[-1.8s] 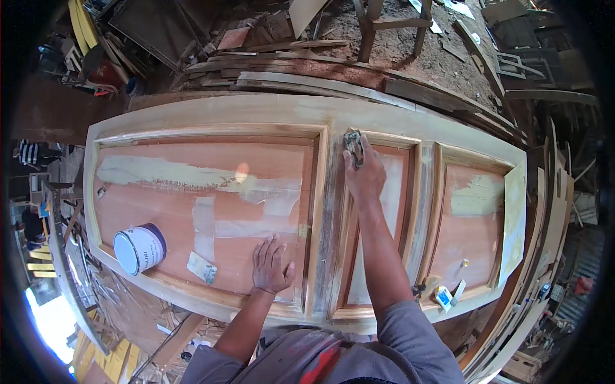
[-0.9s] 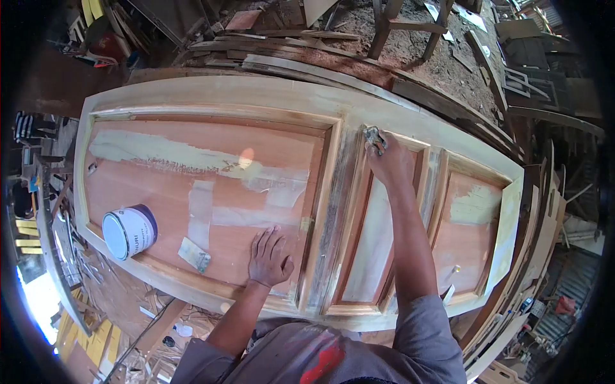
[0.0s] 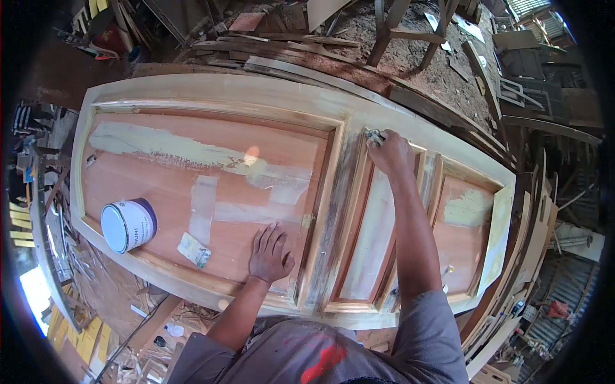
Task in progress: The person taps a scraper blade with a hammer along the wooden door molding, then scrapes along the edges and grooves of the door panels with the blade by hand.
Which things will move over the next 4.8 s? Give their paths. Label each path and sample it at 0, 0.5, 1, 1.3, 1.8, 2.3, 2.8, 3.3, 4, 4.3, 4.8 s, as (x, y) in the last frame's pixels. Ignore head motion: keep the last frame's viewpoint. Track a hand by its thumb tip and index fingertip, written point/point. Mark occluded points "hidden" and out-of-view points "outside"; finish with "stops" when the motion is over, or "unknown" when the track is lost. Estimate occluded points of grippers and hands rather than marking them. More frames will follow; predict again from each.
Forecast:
small metal scraper blade: (374, 137) (375, 135) (384, 126) (363, 126) (368, 133) (366, 122) (369, 112) (380, 123) (371, 126) (374, 122) (379, 115)
right hand: (370, 142)/(382, 140) (371, 138)/(381, 139) (374, 129)/(386, 131) (362, 136)/(372, 136) (371, 147)/(374, 135) (372, 127)/(378, 121) (369, 126)/(374, 124) (388, 125)/(382, 122) (381, 121)/(378, 121) (373, 121)/(373, 121) (377, 115)/(381, 111)

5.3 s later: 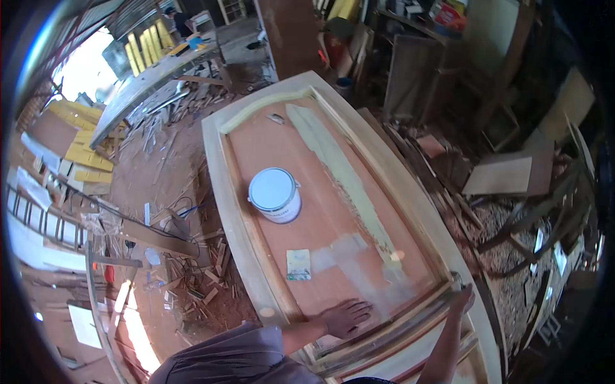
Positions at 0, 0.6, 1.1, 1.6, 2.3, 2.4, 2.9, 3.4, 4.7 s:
small metal scraper blade: (456, 282) (455, 285) (456, 282) (456, 284) (427, 316) (410, 323) (355, 329) (355, 352) (330, 377)
left hand: (357, 329)/(369, 314) (356, 329)/(368, 314) (356, 330)/(367, 316) (355, 329)/(366, 315) (355, 331)/(367, 314) (356, 331)/(367, 313) (342, 318)/(340, 314) (280, 302)/(284, 299) (312, 368)/(317, 357)
right hand: (466, 288)/(467, 287) (465, 290)/(469, 288) (457, 290)/(469, 281) (460, 294)/(467, 285) (419, 323)/(436, 314) (400, 329)/(418, 321) (344, 331)/(363, 330) (345, 355)/(362, 350) (324, 383)/(337, 376)

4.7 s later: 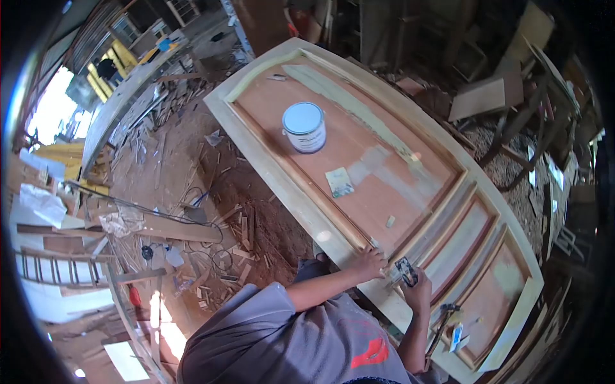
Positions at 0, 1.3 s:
small metal scraper blade: (406, 272) (252, 147)
left hand: (382, 278)/(383, 264) (251, 150)/(246, 134)
right hand: (403, 282)/(411, 269) (248, 156)/(256, 143)

